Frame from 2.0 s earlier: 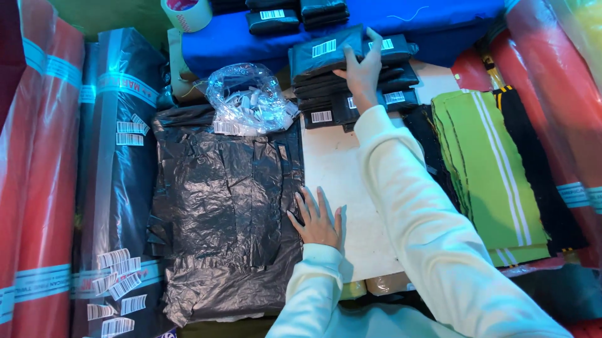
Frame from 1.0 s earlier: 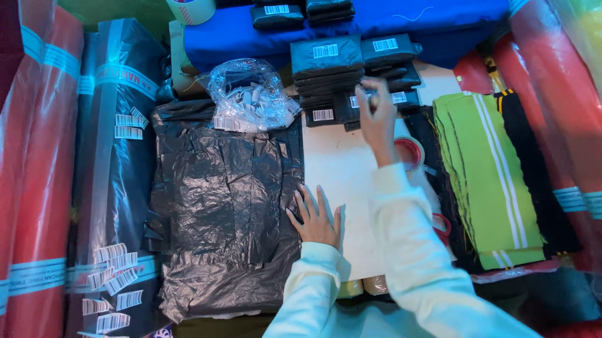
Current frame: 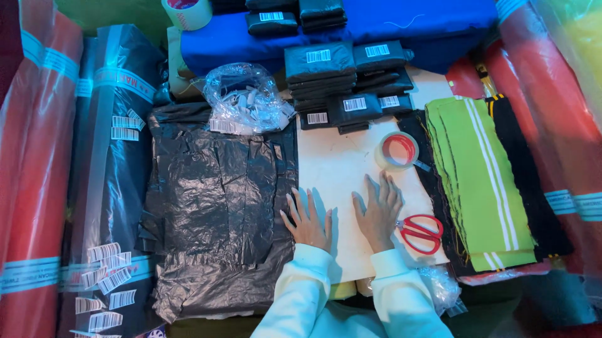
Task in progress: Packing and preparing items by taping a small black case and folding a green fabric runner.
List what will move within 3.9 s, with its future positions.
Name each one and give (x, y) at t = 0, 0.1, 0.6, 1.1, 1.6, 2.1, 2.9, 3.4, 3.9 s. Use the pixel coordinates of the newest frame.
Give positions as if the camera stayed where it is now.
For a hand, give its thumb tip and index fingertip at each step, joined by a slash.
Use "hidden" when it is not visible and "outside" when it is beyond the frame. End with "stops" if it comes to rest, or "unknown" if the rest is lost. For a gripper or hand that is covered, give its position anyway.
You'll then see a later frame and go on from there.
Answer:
small black plastic sheet: (217, 197) (217, 197) (217, 197) (214, 199) (207, 196) (239, 190) (323, 211) (282, 184) (195, 194)
left hand: (329, 209)/(309, 190) (325, 210)/(302, 190) (247, 215)/(222, 205) (234, 226)/(230, 223) (220, 222)/(220, 226) (270, 225)/(269, 222) (303, 224)/(292, 208) (254, 206)/(248, 200) (242, 213)/(231, 208)
right hand: (354, 195)/(366, 178) (354, 194)/(367, 177) (354, 195)/(366, 179) (354, 195)/(367, 179) (355, 195)/(368, 180) (355, 195)/(368, 180) (362, 193)/(364, 190) stops

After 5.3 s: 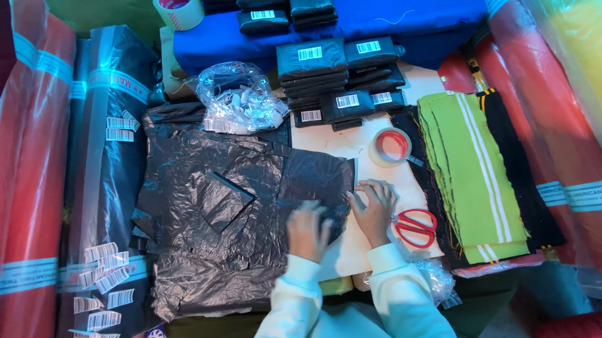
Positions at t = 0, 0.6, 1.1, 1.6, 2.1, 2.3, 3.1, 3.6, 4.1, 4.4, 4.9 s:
small black plastic sheet: (224, 200) (240, 183) (241, 180) (256, 170) (257, 164) (246, 177) (184, 190) stops
wide black plastic sheet: (307, 200) (309, 200) (309, 200) (309, 200) (309, 200) (309, 200) (311, 195) (312, 192) (316, 194) (331, 202) (331, 202)
left hand: (330, 220)/(324, 209) (252, 214)/(241, 188) (241, 207)/(234, 211) (275, 186)/(260, 170) (282, 199)/(267, 176) (276, 218)/(257, 194) (305, 222)/(294, 199) (327, 217)/(305, 197) (333, 215)/(315, 191) (332, 217)/(316, 193) (330, 209)/(312, 182)
right hand: (347, 193)/(355, 191) (352, 191)/(354, 191) (352, 190)/(355, 191) (351, 190)/(355, 190) (351, 190)/(355, 191) (351, 191)/(355, 191) (361, 189)/(365, 186) (354, 208)/(353, 195) (332, 190)/(328, 172) (325, 198)/(325, 175) (346, 208)/(343, 196)

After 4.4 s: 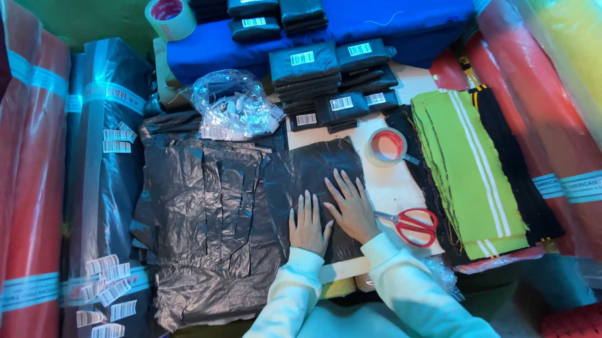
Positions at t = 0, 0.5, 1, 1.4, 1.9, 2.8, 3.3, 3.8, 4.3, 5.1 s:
green fabric runner with white stripes: (469, 167) (469, 167) (469, 167) (468, 167) (468, 168) (432, 170) (344, 202) (343, 208) stops
left hand: (333, 220)/(316, 197) (331, 213)/(312, 186) (331, 213)/(311, 186) (332, 213)/(310, 185) (332, 213)/(310, 185) (304, 203)/(322, 203) (290, 199)/(287, 201) (282, 206)/(277, 199) (273, 215)/(271, 209) (266, 210)/(258, 204)
right hand: (326, 202)/(324, 179) (347, 210)/(343, 199) (447, 159)/(454, 145) (489, 153)/(485, 174) (454, 157)/(460, 152) (374, 223)/(379, 206) (378, 220)/(377, 202) (403, 207)/(414, 198) (414, 184)/(421, 171) (412, 187)/(423, 180)

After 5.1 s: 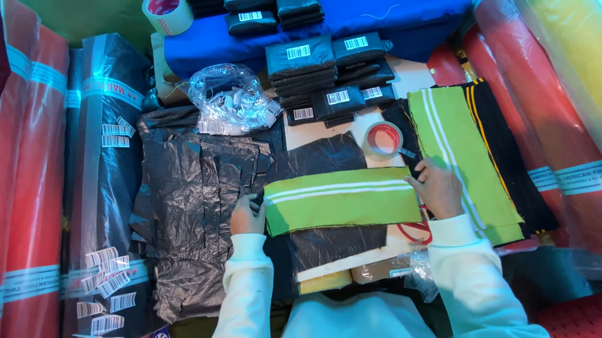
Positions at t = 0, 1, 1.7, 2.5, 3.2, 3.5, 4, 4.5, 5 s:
green fabric runner with white stripes: (341, 199) (339, 198) (341, 191) (340, 195) (334, 189) (319, 194) (321, 201) (318, 201) (322, 197)
left hand: (263, 204)/(255, 197) (331, 222)/(331, 223) (330, 220)/(329, 217) (341, 207)/(345, 189) (360, 213)/(350, 177) (308, 192)/(312, 191) (295, 202)/(286, 203) (288, 208)/(272, 195) (297, 203)/(277, 190)
right hand: (408, 180)/(418, 172) (356, 231)/(354, 202) (361, 215)/(359, 203) (409, 187)/(420, 182) (382, 169)/(381, 177) (324, 197)/(325, 199) (349, 190)/(354, 183) (342, 184)/(349, 186) (344, 186)/(347, 183)

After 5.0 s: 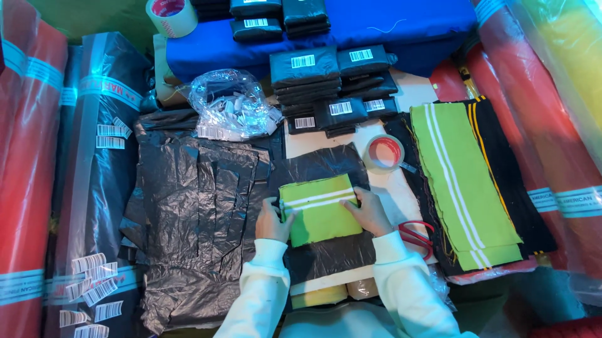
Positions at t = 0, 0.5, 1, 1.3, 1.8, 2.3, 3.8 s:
green fabric runner with white stripes: (320, 209) (334, 201) (334, 205) (335, 211) (332, 211) (330, 210) (322, 207)
left hand: (294, 214)/(274, 200) (304, 208)/(290, 195) (296, 206)/(281, 185) (295, 207)/(282, 189) (306, 212)/(300, 203) (336, 224)/(322, 191) (319, 213)/(319, 202)
right hand: (343, 200)/(347, 196) (360, 202)/(358, 192) (352, 195)/(357, 196) (362, 193)/(362, 196) (354, 194)/(353, 184) (331, 210)/(333, 184) (332, 220)/(335, 215)

